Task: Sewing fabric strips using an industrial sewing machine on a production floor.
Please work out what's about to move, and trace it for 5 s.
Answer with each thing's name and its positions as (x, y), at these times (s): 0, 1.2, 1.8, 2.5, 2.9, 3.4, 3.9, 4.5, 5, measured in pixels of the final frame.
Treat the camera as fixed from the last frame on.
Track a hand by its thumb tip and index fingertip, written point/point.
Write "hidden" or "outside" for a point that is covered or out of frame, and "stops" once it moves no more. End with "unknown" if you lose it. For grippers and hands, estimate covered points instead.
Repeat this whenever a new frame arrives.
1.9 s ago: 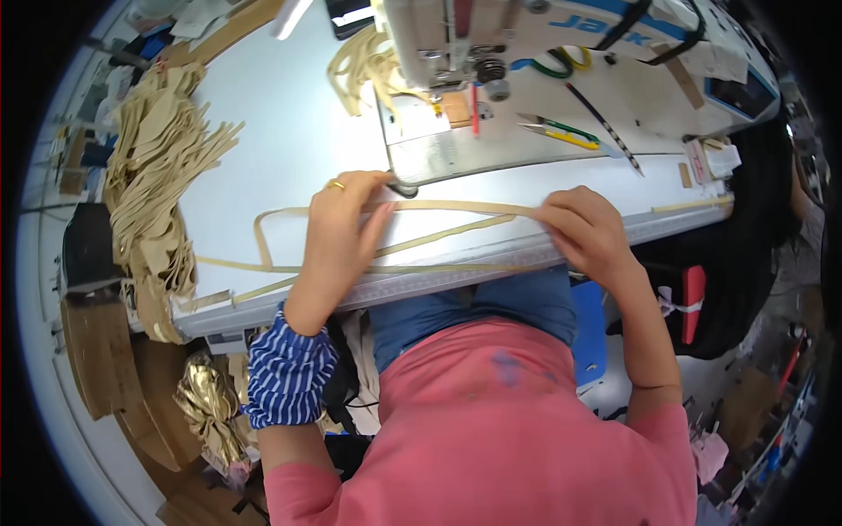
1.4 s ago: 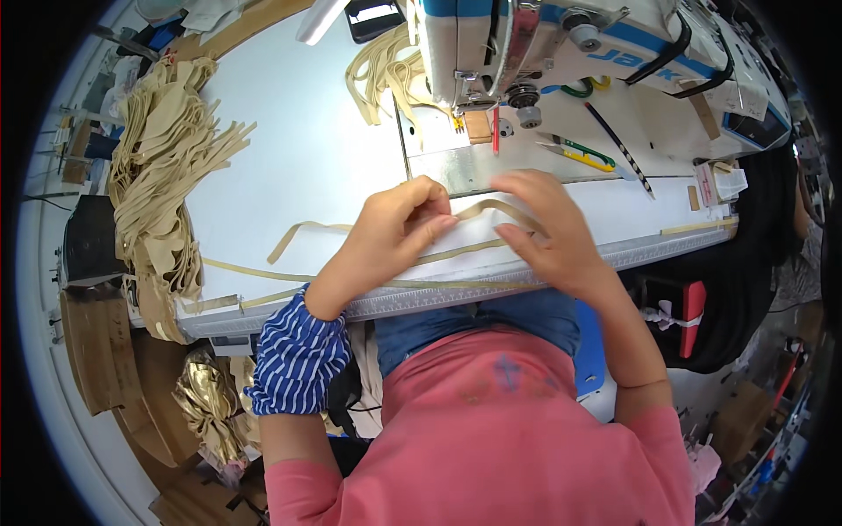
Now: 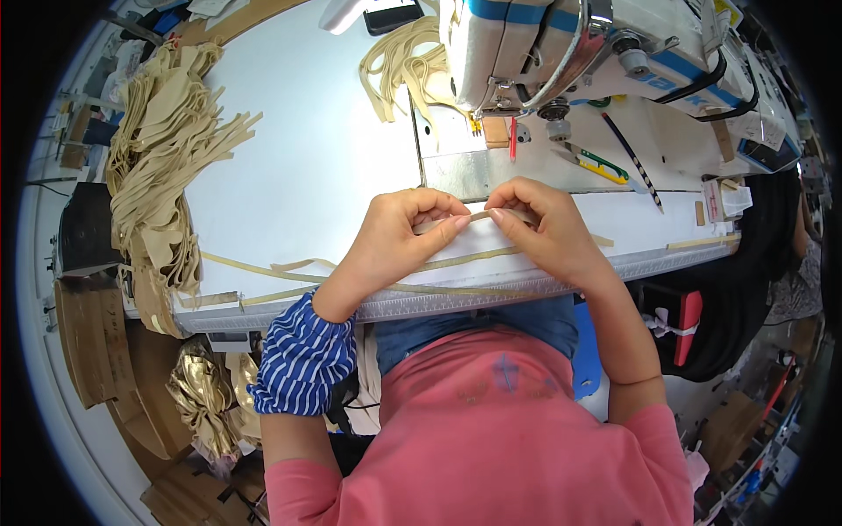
single beige fabric strip: (478, 216) (476, 218) (478, 217) (483, 197) (472, 177) (474, 172) (472, 163) (473, 141) (472, 139)
left hand: (463, 223)/(460, 217) (462, 224)/(458, 215) (474, 227)/(472, 211) (471, 199)/(465, 196) (468, 169)/(460, 171) (454, 187)/(464, 173) (452, 182)/(470, 165) (451, 154)/(460, 146) (453, 147)/(463, 137)
right hand: (496, 215)/(494, 209) (487, 217)/(481, 212) (487, 216)/(489, 207) (495, 196)/(498, 188) (514, 198)/(491, 178) (504, 194)/(485, 175) (498, 193)/(483, 170) (500, 169)/(485, 142) (497, 173)/(482, 144)

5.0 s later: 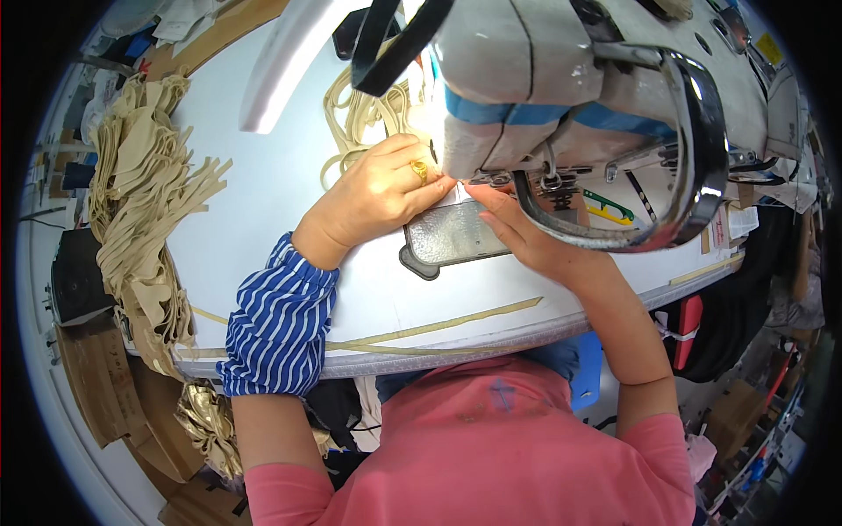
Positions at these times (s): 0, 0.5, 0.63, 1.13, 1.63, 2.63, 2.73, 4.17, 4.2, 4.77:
single beige fabric strip: (459, 183) (461, 180) (458, 179) (457, 177) (457, 175) (457, 166) (461, 159) (493, 153) stops
left hand: (438, 194)/(449, 183) (439, 193)/(447, 181) (438, 194)/(446, 182) (442, 190)/(443, 184) (441, 187)/(442, 182) (440, 173)/(445, 165) (444, 169)/(447, 163) (461, 131)/(466, 131) stops
right hand: (489, 216)/(471, 188) (489, 214)/(475, 184) (498, 207)/(486, 184) (536, 178)/(539, 179) (531, 182)/(543, 180) (544, 183)/(552, 176) (560, 194)/(564, 175) (583, 158)/(569, 128) (578, 159)/(562, 126) (588, 157)/(574, 117)

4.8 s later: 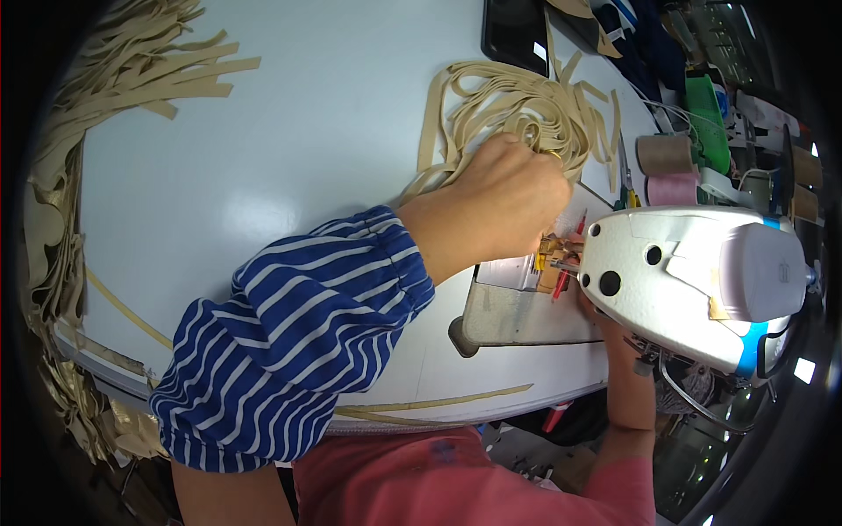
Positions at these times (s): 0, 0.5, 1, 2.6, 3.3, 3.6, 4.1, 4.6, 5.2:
single beige fabric strip: (542, 243) (541, 245) (543, 236) (584, 271) (505, 299) (428, 334) stops
green-handled thread snips: hidden hidden hidden (527, 360) (518, 339) (514, 329) (504, 307) (452, 261) (448, 233)
left hand: (542, 208)/(535, 208) (538, 206)/(533, 208) (529, 212)/(535, 204) (457, 196)/(457, 182) (226, 162)/(242, 156) (466, 175)/(491, 156) (415, 153)/(432, 139) (403, 163)/(412, 156) (408, 173)/(412, 167)
right hand: (588, 267)/(595, 231) (584, 267)/(592, 231) (585, 264)/(589, 230) (496, 357)/(512, 339) (466, 374)/(461, 367) (494, 354)/(489, 342) (528, 307)/(463, 290) (466, 211)/(413, 247) (461, 204)/(413, 232)

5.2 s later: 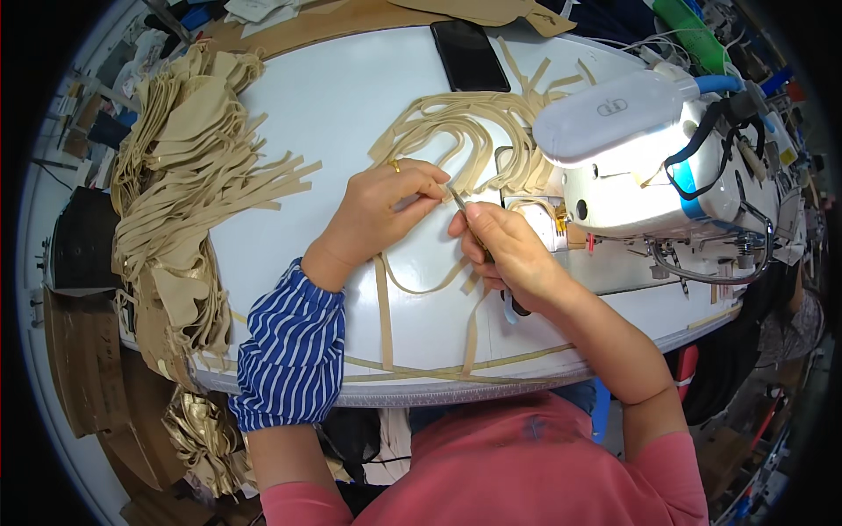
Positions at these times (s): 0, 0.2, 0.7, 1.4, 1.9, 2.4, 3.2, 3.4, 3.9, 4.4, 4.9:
bunch of looped beige fabric strips: (471, 137) (473, 136) (473, 138) (471, 152) (473, 157) (476, 159) (478, 159) (480, 162) stops
green-handled thread snips: (474, 226) (473, 223) (503, 250) (517, 242) (483, 274) (468, 242) (481, 255) (471, 239) (467, 228) (479, 239) (475, 231)
left hand: (435, 198)/(434, 194) (435, 198)/(435, 193) (443, 213)/(450, 196) (423, 230)/(434, 216) (438, 229)/(437, 214) (442, 232)/(452, 207) (438, 227)/(447, 207) (440, 229)/(445, 209) (450, 224)/(456, 214) (447, 219)/(453, 203) (442, 225)/(453, 204)
right hand: (472, 204)/(453, 234) (475, 203)/(457, 233) (500, 206)/(473, 243) (512, 198)/(486, 235) (481, 237)/(453, 276) (469, 248)/(469, 246) (486, 233)/(455, 260) (478, 235)/(456, 253) (476, 232)/(455, 254) (488, 237)/(461, 263) (484, 231)/(461, 254)

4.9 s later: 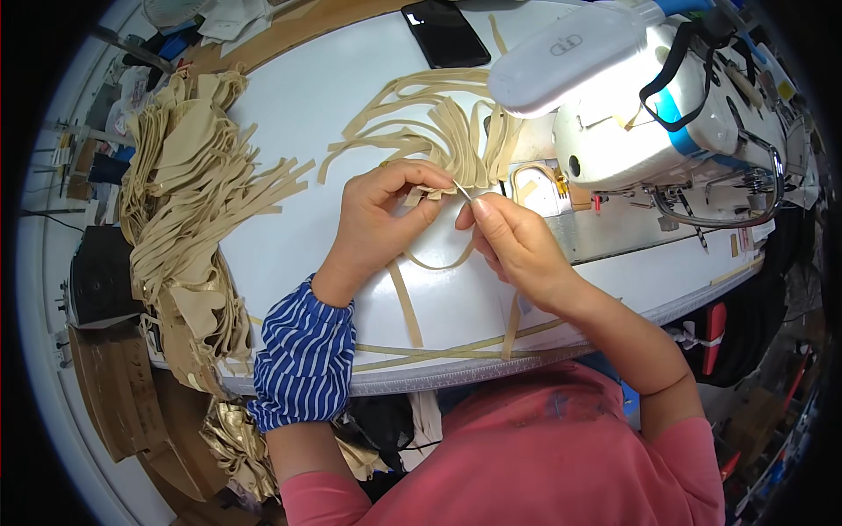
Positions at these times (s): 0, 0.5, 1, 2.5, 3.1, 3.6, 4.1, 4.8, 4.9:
bunch of looped beige fabric strips: (458, 139) (460, 145) (463, 147) (460, 153) stops

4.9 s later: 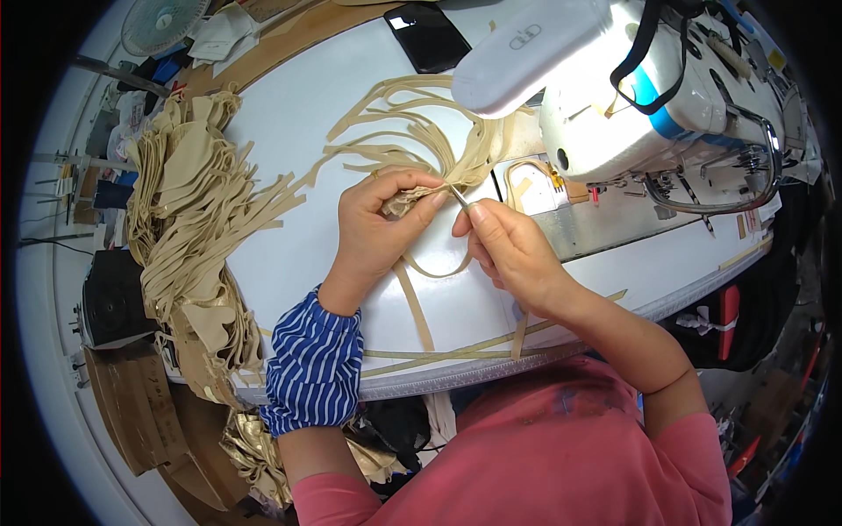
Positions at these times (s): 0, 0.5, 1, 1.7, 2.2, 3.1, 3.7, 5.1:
bunch of looped beige fabric strips: (449, 160) (449, 161) (451, 165) (447, 167) (444, 165) (443, 167) (432, 130) (286, 273)
green-handled thread snips: (466, 206) (464, 205) (479, 231) (476, 223) (470, 221) (488, 201) (565, 220) hidden
left hand: (437, 199)/(436, 182) (439, 200)/(433, 185) (440, 203)/(437, 188) (438, 193)/(433, 188) (437, 191)/(432, 186) (433, 188)/(431, 170) (415, 150)/(414, 132) (154, 251)/(174, 225)
right hand: (475, 208)/(458, 235) (473, 205)/(458, 234) (477, 202)/(457, 236) (471, 194)/(458, 231) (469, 194)/(451, 229) (494, 198)/(474, 223) (573, 238)/(561, 232) (420, 292)/(423, 267)

